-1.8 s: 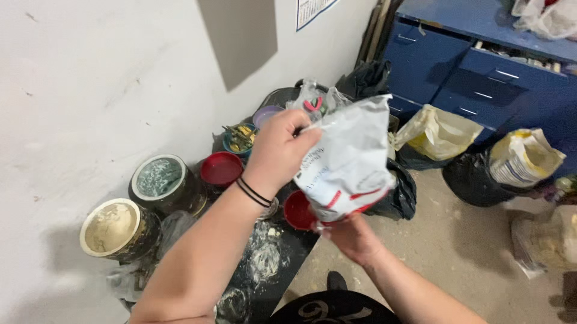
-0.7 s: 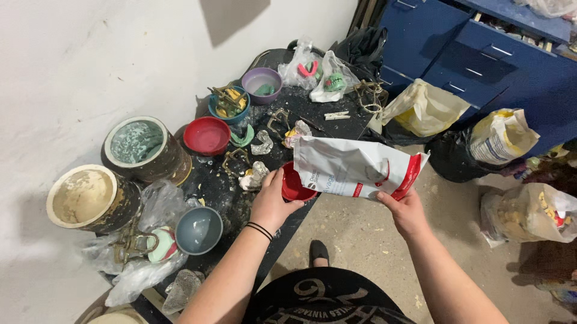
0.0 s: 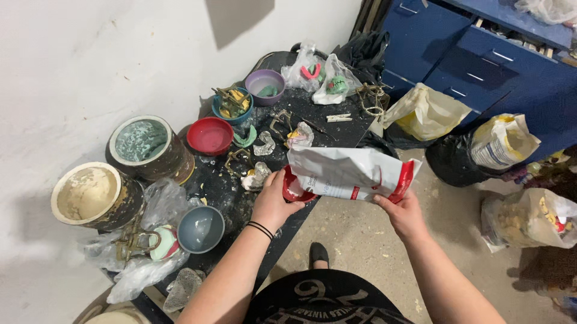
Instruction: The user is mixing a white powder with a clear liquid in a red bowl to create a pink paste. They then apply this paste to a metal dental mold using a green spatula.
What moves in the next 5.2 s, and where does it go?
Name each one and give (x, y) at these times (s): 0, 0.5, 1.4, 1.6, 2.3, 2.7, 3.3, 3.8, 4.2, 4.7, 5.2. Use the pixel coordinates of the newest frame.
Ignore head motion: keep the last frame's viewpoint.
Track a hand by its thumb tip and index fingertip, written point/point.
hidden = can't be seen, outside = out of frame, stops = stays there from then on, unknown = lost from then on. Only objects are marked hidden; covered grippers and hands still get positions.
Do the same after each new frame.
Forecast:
white and red powder bag: (352, 174) (360, 173) (367, 167) (357, 173) (361, 169) (361, 163) (357, 156) (372, 107) (328, 36) (246, 23) (264, 32)
left hand: (305, 202)/(284, 170) (304, 202)/(283, 172) (303, 203)/(283, 172) (303, 204)/(283, 173) (303, 203)/(283, 173) (303, 203)/(283, 173) (303, 199)/(284, 164) (384, 50)/(356, 59) outside outside (245, 15)/(244, 5)
right hand: (372, 198)/(381, 179) (373, 198)/(386, 177) (378, 196)/(390, 180) (371, 199)/(384, 182) (371, 194)/(382, 184) (377, 192)/(380, 182) (387, 183)/(361, 191) (383, 145)/(353, 147) (346, 101)/(332, 104) (388, 132)/(376, 137) (360, 165)/(355, 163)

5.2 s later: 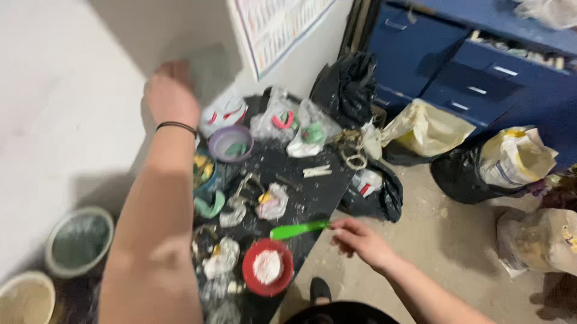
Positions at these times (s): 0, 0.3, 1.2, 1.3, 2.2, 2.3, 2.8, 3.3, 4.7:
white and red powder bag: (218, 90) (208, 97) stops
red mixing bowl with powder: (268, 267) (268, 267) (198, 311) (195, 316) (200, 303) (208, 294) (248, 288) (253, 291) (248, 292)
red bowl of clear liquid: (170, 210) (170, 210) (170, 210) (170, 210) (198, 209) (220, 220) (286, 265) (288, 279) (278, 271)
left hand: (187, 82)/(185, 71) (218, 204)/(213, 183) (177, 323)/(191, 289) outside/(188, 295) (174, 311)/(196, 280) (185, 300)/(204, 274) (226, 281)/(240, 260) (232, 282)/(246, 262) (225, 284)/(241, 270)
right hand: (337, 232)/(332, 229) (281, 262)/(279, 253) (207, 222)/(200, 208) (199, 219)/(192, 209) (228, 235)/(233, 218) (250, 248)/(257, 231) (312, 289)/(322, 271) (318, 298)/(327, 287) (311, 284)/(322, 277)

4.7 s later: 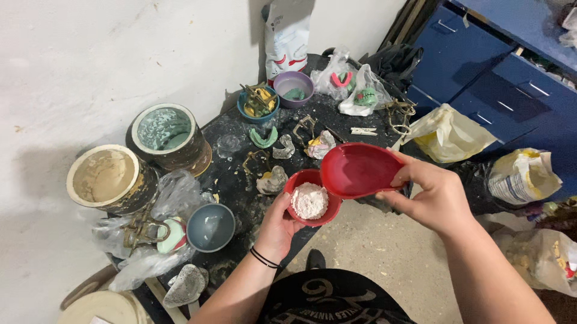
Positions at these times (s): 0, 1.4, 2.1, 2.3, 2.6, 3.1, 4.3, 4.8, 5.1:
red mixing bowl with powder: (312, 198) (283, 222) (311, 205) (329, 204) (335, 203) (339, 203) (335, 200) (340, 206) (336, 203)
red bowl of clear liquid: (361, 170) (230, 129) stops
green spatula: (324, 160) (324, 160) (372, 163) (372, 189) (361, 212) (374, 204) (366, 206) (367, 203) (371, 214)
left hand: (289, 190)/(298, 187) (263, 221)/(273, 206) (289, 194)/(301, 187) (306, 186)/(324, 181) (313, 186)/(327, 184) (316, 182)/(332, 186) (316, 177)/(331, 182) (322, 181)/(339, 187) (321, 180)/(334, 185)
right hand: (379, 192)/(393, 185) (272, 133)/(269, 125) (370, 177)/(364, 166) (361, 189)/(358, 191) (356, 202)/(360, 209) (369, 191)/(371, 201) (362, 205)/(362, 212) (354, 199)/(357, 206) (358, 207)/(361, 216)

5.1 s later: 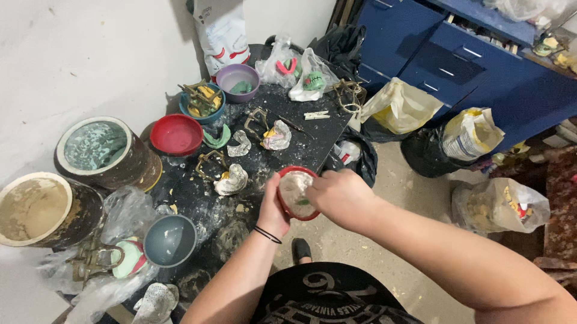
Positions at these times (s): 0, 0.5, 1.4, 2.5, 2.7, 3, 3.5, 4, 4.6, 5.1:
red mixing bowl with powder: (298, 193) (303, 194) (293, 185) (231, 209) (226, 210) (229, 206) (258, 193) (275, 193) stops
red bowl of clear liquid: (176, 135) (176, 135) (176, 135) (176, 135) (171, 136) (172, 128) (268, 141) (304, 155) (302, 160) (299, 159)
green spatula: (304, 202) (300, 190) (296, 188) (268, 211) (265, 211) (266, 208) (290, 206) (306, 207) stops
left hand: (278, 172)/(294, 175) (284, 173)/(301, 178) (277, 170)/(286, 159) (197, 212)/(218, 192) (192, 214)/(208, 198) (193, 210)/(215, 192) (221, 183)/(242, 172) (244, 177)/(263, 169) stops
right hand: (317, 192)/(320, 200) (316, 180)/(317, 190) (307, 185)/(313, 188) (214, 151)/(201, 141) (198, 155)/(195, 148) (201, 151)/(203, 142) (295, 164)/(299, 149) (324, 178)/(335, 166) (323, 180)/(332, 170) (320, 175)/(331, 167)

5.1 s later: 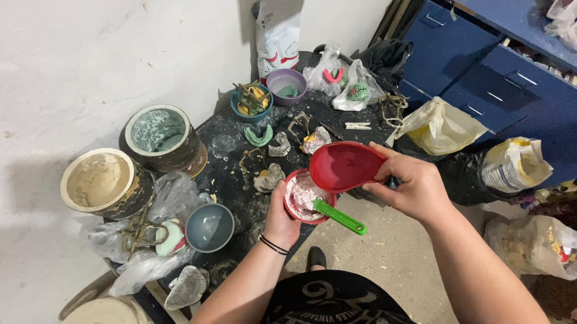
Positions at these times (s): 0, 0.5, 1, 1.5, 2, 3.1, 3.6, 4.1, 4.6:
red mixing bowl with powder: (309, 197) (305, 197) (294, 208) (273, 227) (272, 218) (372, 214) (399, 215) (391, 199) (383, 204)
red bowl of clear liquid: (347, 167) (341, 166) (299, 144) (221, 130) stops
green spatula: (338, 216) (334, 215) (323, 228) (302, 244) (303, 234) (392, 223) (424, 227) (414, 209) (388, 190)
left hand: (284, 180)/(301, 174) (281, 176)/(300, 172) (266, 191)/(285, 185) (242, 217)/(266, 206) (241, 209)/(260, 199) (356, 194)/(367, 181) (384, 197)/(389, 180) (375, 176)/(384, 170) (381, 176)/(392, 178)
right hand: (363, 186)/(376, 179) (358, 184)/(371, 178) (319, 162)/(327, 155) (234, 143)/(242, 146) (244, 146)/(243, 129) (409, 226)/(404, 221) (439, 233)/(436, 224) (426, 213)/(421, 200) (393, 190)/(394, 182)

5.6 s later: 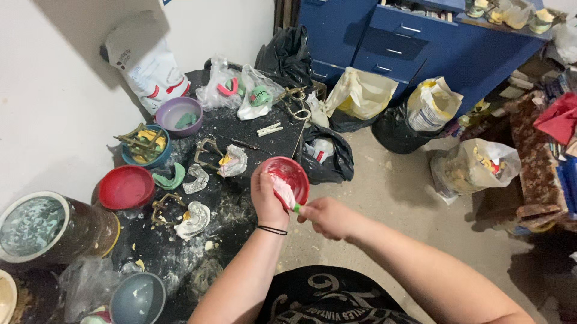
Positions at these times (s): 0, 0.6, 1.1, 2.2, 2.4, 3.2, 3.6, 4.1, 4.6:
red mixing bowl with powder: (285, 184) (286, 182) (290, 183) (288, 186) (280, 187) (289, 185) (296, 190) (297, 193) (297, 186)
green spatula: (294, 206) (301, 213) (300, 192) (313, 178) (294, 211) (303, 182) (314, 170) (322, 172) (321, 165)
left hand: (267, 170)/(268, 165) (277, 172)/(271, 159) (282, 178)/(277, 158) (286, 178)/(273, 171) (262, 172)/(261, 170) (274, 171)/(275, 157) (292, 186)/(287, 162) (301, 184)/(298, 166) (295, 178)/(283, 165)
right hand: (301, 208)/(303, 217) (301, 228)/(291, 212) (309, 200)/(302, 190) (322, 189)/(319, 182) (300, 220)/(296, 219) (329, 186)/(308, 178) (328, 175)/(324, 165) (331, 177)/(330, 171) (335, 169)/(328, 159)

